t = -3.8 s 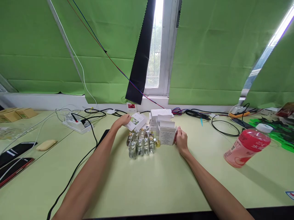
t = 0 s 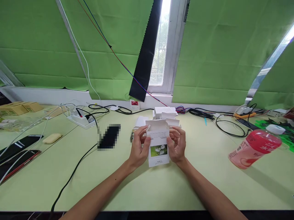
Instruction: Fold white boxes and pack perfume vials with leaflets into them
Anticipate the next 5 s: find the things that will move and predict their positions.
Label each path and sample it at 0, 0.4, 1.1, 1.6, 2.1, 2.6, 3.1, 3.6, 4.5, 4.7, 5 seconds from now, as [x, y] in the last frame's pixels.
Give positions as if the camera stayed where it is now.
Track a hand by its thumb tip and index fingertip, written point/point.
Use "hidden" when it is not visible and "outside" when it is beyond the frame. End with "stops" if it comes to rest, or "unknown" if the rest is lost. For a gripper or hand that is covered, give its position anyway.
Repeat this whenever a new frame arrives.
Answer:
white box with green flower picture: [158, 145] [159, 145] [160, 147] [159, 149] [159, 150] [159, 150] [159, 152] [159, 153] stops
left hand: [149, 137]/[148, 127] [150, 137]/[150, 128] [152, 138]/[152, 133] [151, 137]/[153, 134] [150, 136]/[151, 133] [151, 136]/[151, 127] [152, 137]/[154, 134] stops
right hand: [167, 138]/[171, 127] [167, 138]/[167, 128] [170, 134]/[166, 132] [169, 133]/[165, 134] [168, 134]/[164, 134] [168, 134]/[169, 127] [168, 135]/[164, 129] [167, 135]/[163, 131] [166, 136]/[162, 131] [166, 135]/[162, 134] [166, 134]/[162, 136]

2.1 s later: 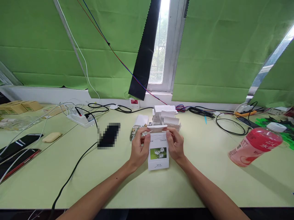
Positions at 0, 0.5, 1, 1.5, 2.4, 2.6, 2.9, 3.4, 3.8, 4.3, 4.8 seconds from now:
right hand: [168, 132]/[163, 133] [167, 132]/[168, 126] [167, 133]/[164, 128] [167, 133]/[162, 130] [166, 135]/[162, 130] [166, 134]/[162, 133] [166, 133]/[162, 134] [166, 133]/[161, 134] [166, 133]/[161, 133] [164, 133]/[161, 134] [161, 136]/[160, 129]

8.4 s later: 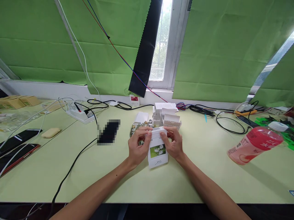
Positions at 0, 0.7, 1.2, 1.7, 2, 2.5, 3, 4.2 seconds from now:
white box with green flower picture: [158, 147] [157, 148] [157, 149] [156, 149] [158, 151] [160, 151] [160, 150] [165, 146]
left hand: [150, 134]/[150, 134] [150, 133]/[150, 134] [151, 132]/[150, 133] [150, 128]/[148, 130] [148, 128]/[148, 131] [147, 129]/[147, 133] [146, 130]/[145, 131] [159, 155]/[160, 137]
right hand: [162, 133]/[163, 130] [161, 133]/[162, 131] [161, 133]/[162, 132] [163, 130]/[161, 130] [163, 129]/[161, 129] [162, 128]/[162, 130] [164, 127]/[164, 130] [172, 125]/[173, 129]

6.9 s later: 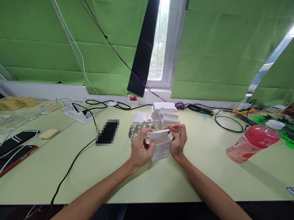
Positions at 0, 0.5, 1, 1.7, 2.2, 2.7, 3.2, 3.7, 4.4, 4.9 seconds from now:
left hand: [152, 141]/[154, 132] [150, 136]/[156, 134] [153, 135]/[156, 134] [155, 135]/[156, 133] [156, 135]/[157, 133] [155, 134]/[155, 135] [154, 131]/[154, 133] [152, 129]/[153, 132] [153, 132]/[152, 130] [153, 136]/[155, 136]
right hand: [173, 133]/[173, 129] [171, 133]/[170, 131] [172, 133]/[172, 131] [173, 132]/[171, 131] [172, 132]/[171, 132] [172, 132]/[170, 133] [171, 133]/[167, 137] [169, 133]/[161, 134] [173, 132]/[166, 129] [174, 131]/[168, 127]

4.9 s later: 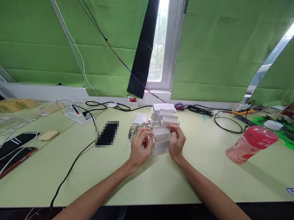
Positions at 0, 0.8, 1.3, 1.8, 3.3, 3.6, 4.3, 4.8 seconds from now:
white box with green flower picture: [161, 142] [164, 141] [168, 138] [168, 138] [166, 138] [165, 138] hidden hidden
plain white folded paper insert: [141, 119] [141, 119] [140, 118] [142, 116] [138, 105] [147, 100] [160, 129] [155, 133]
left hand: [153, 137]/[154, 137] [136, 118]/[137, 117] [133, 126]/[134, 117] [136, 123]/[134, 116] [130, 108]/[131, 112] [134, 108]/[137, 109] [144, 133]/[145, 122] [146, 134]/[149, 126]
right hand: [173, 132]/[168, 129] [178, 131]/[172, 129] [182, 130]/[176, 129] [181, 129]/[176, 130] [180, 129]/[177, 125] [174, 132]/[172, 125] [173, 144]/[165, 131] [162, 152]/[162, 124]

